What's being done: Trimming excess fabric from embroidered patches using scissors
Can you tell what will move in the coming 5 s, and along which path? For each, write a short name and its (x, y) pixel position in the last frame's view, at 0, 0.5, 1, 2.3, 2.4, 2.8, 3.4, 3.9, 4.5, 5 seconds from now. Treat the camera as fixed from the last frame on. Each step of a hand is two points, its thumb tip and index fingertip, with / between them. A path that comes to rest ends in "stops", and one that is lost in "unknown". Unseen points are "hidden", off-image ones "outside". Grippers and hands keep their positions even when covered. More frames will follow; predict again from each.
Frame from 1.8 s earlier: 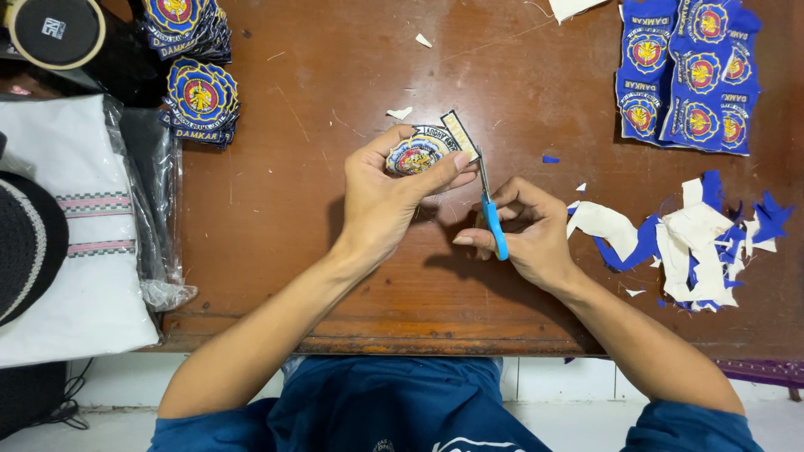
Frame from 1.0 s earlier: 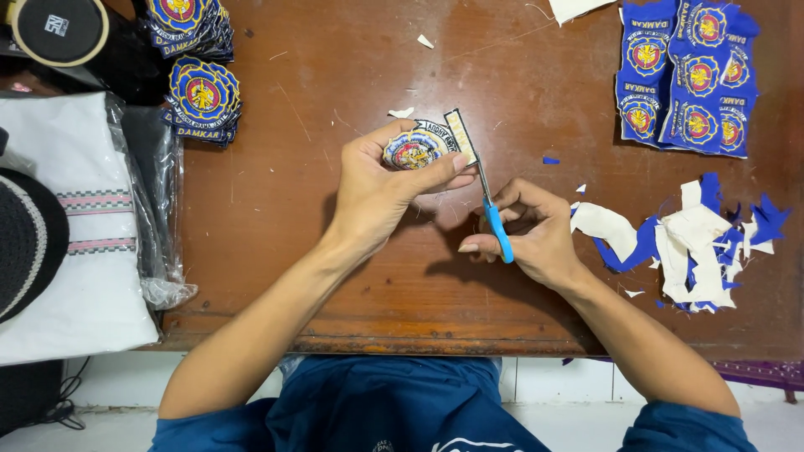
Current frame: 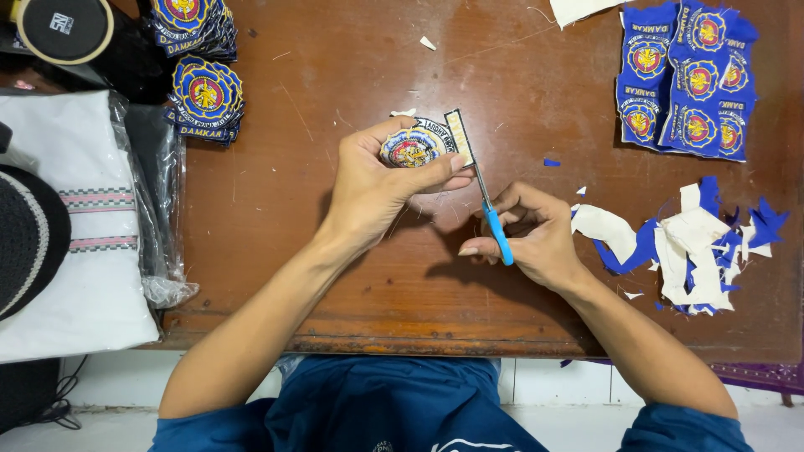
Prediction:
embroidered DAMKAR patch: (423, 144) (421, 144) (424, 141) (455, 189) stops
blue-handled scissors: (490, 212) (490, 214) (487, 212) (491, 211) (491, 211) (493, 210) (492, 208) (491, 207) (493, 208) (502, 198)
left hand: (465, 163)/(448, 144) (464, 159)/(445, 142) (466, 153)/(445, 125) (479, 166)/(468, 146) (480, 163)/(469, 146) (480, 164)/(470, 148) (481, 167)/(469, 149) (482, 164)/(469, 149) (482, 164)/(470, 149) (477, 157)/(463, 144)
right hand: (465, 250)/(479, 216) (464, 250)/(480, 219) (460, 249)/(475, 217) (463, 244)/(479, 210) (463, 243)/(479, 211) (462, 241)/(481, 210) (461, 239)/(482, 209) (460, 238)/(482, 208) (463, 238)/(483, 208) (468, 226)/(490, 202)

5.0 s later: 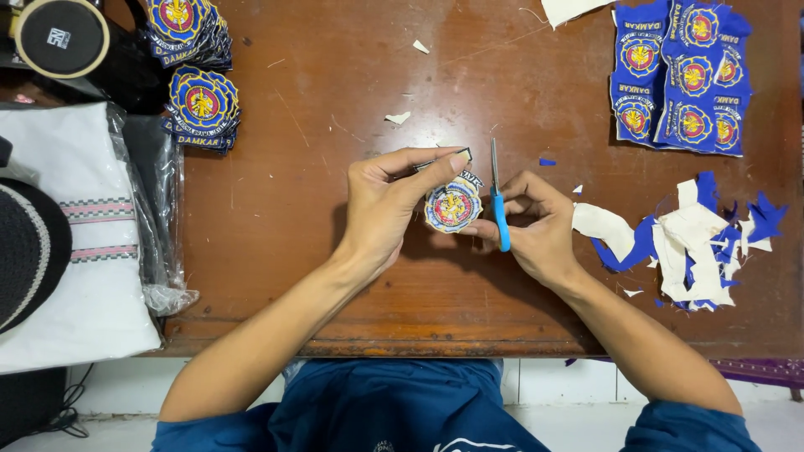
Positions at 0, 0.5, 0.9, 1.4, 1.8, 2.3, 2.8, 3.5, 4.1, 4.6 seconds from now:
embroidered DAMKAR patch: (452, 197) (448, 194) (448, 194) (447, 195) (447, 195) (449, 198) (448, 201) (449, 200) (435, 174) (439, 172)
blue-handled scissors: (498, 200) (485, 206) (485, 206) (485, 205) (485, 205) (487, 206) (487, 207) (486, 206) (513, 174) (541, 162)
left hand: (469, 160)/(456, 147) (469, 157)/(456, 144) (468, 157)/(456, 143) (467, 159)/(456, 144) (468, 157)/(457, 144) (473, 163)/(462, 147) (473, 166)/(463, 148) (473, 166)/(463, 149) (449, 149)/(447, 131) (455, 168)/(443, 131)
right hand: (464, 228)/(486, 204) (453, 242)/(476, 213) (456, 240)/(478, 213) (456, 241)/(477, 212) (456, 237)/(478, 212) (457, 239)/(479, 210) (457, 239)/(478, 210) (460, 236)/(481, 211) (475, 198)/(504, 176) (492, 180)/(519, 165)

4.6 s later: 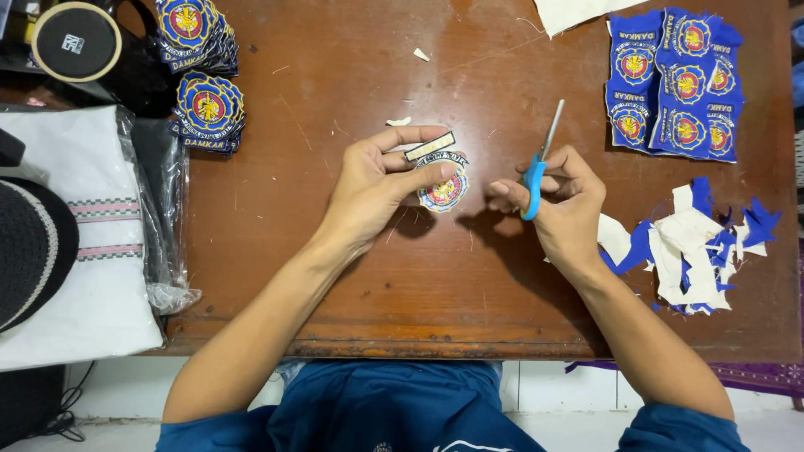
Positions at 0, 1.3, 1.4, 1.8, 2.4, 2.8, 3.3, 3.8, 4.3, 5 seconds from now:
embroidered DAMKAR patch: (438, 175) (438, 174) (438, 174) (438, 175) (438, 186) (457, 213) (478, 203) (479, 205) (468, 208) (483, 205)
blue-handled scissors: (538, 166) (503, 223) (503, 223) (509, 220) (524, 205) (532, 188) (535, 184) (529, 188) (536, 178) (528, 180)
left hand: (453, 170)/(443, 135) (462, 174)/(453, 171) (461, 177)/(452, 173) (457, 175)/(449, 169) (457, 180)/(452, 166) (472, 219)/(478, 170) (478, 197)/(483, 190) (472, 193)/(473, 196) (474, 190)/(471, 187) (482, 198)/(487, 195)
right hand: (491, 183)/(517, 169) (496, 277)/(505, 243) (496, 278)/(503, 244) (498, 267)/(506, 238) (498, 234)/(512, 207) (490, 208)/(519, 180) (494, 198)/(527, 177) (493, 202)/(523, 179) stops

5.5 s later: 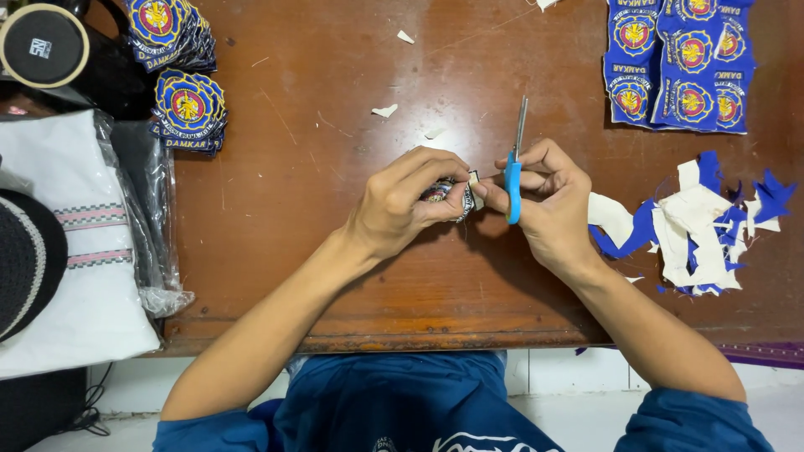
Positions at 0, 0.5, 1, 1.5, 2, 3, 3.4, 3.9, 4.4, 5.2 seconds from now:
embroidered DAMKAR patch: (455, 195) (426, 170) (419, 169) (418, 164) (445, 193) (423, 174) (409, 164) (413, 167) (416, 156) (453, 182)
blue-handled scissors: (514, 166) (494, 207) (483, 203) (479, 210) (515, 170) (509, 176) (504, 184) (521, 166) (527, 160) (542, 160)
left hand: (468, 182)/(465, 176) (442, 156)/(440, 151) (440, 149)/(435, 147) (434, 145)/(431, 142) (461, 175)/(458, 169) (456, 168)/(456, 147) (437, 155)/(436, 139) (438, 148)/(446, 137) (426, 165)/(438, 133) (457, 201)/(462, 146)
right hand: (481, 185)/(506, 166) (478, 246)/(493, 229) (471, 229)/(481, 231) (466, 245)/(483, 238) (474, 189)/(507, 157) (473, 214)/(498, 183) (484, 220)/(497, 201) (481, 189)/(502, 165) (486, 181)/(509, 158) (492, 184)/(518, 154)

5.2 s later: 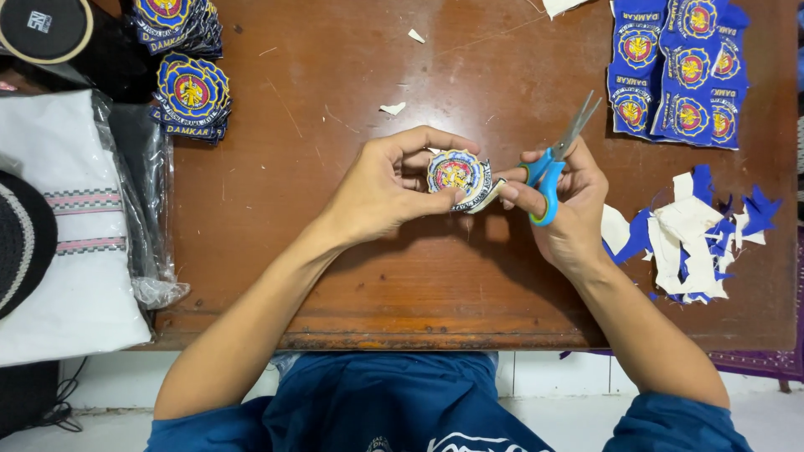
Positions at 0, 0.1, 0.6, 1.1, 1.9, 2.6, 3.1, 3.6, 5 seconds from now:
embroidered DAMKAR patch: (462, 181) (462, 182) (477, 167) (473, 161) (466, 176) (477, 173) (477, 167) (476, 172) (454, 151)
blue-handled scissors: (550, 163) (542, 168) (550, 155) (540, 163) (550, 150) (546, 157) (537, 161) (528, 163) (523, 164)
left hand: (469, 200)/(475, 146) (466, 204)/(476, 146) (460, 169)/(467, 137) (453, 158)/(449, 139) (457, 165)/(453, 122) (455, 182)/(464, 154) (455, 172)/(461, 143) (465, 156)/(465, 147) (449, 154)/(446, 142)
right hand: (500, 185)/(527, 156) (495, 191)/(525, 160) (505, 171)/(536, 148) (495, 173)/(539, 148) (502, 163)/(536, 139) (496, 172)/(533, 151) (490, 176)/(523, 154) (483, 184)/(515, 159) (478, 192)/(506, 177)

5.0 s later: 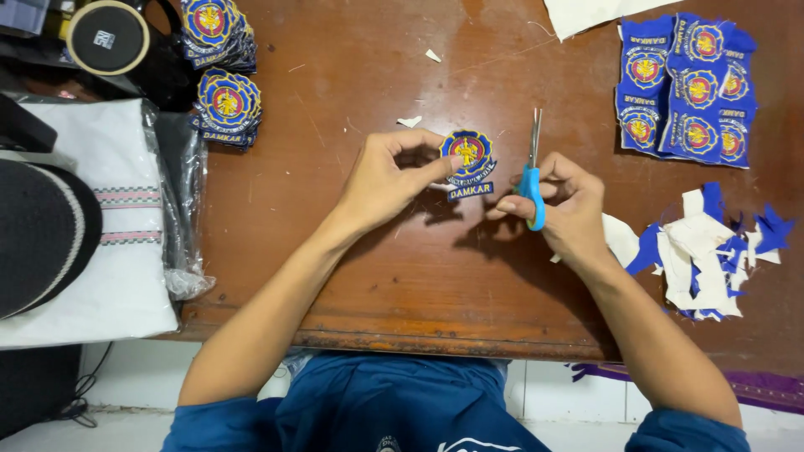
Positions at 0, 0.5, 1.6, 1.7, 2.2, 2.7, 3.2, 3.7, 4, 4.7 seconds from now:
embroidered DAMKAR patch: (467, 162) (240, 79) (224, 111) stops
blue-handled scissors: (533, 177) (548, 160) (528, 195) (525, 194) (520, 187) stops
left hand: (463, 164)/(460, 153) (223, 70)/(202, 40) (423, 145)/(427, 139) (435, 153)/(441, 150) (434, 160)/(439, 155) (418, 125)/(394, 136) (411, 104)/(384, 121) (411, 111)/(381, 137) (401, 91)/(369, 129) (405, 105)/(398, 104)
right hand: (490, 202)/(516, 188) (513, 190)/(567, 185) (523, 220)/(528, 209) (527, 221)/(532, 211) (424, 267)/(471, 275) (439, 236)/(498, 234) (438, 245)/(494, 234) (445, 268)/(506, 259) (460, 256)/(513, 268) (456, 239)/(490, 175)

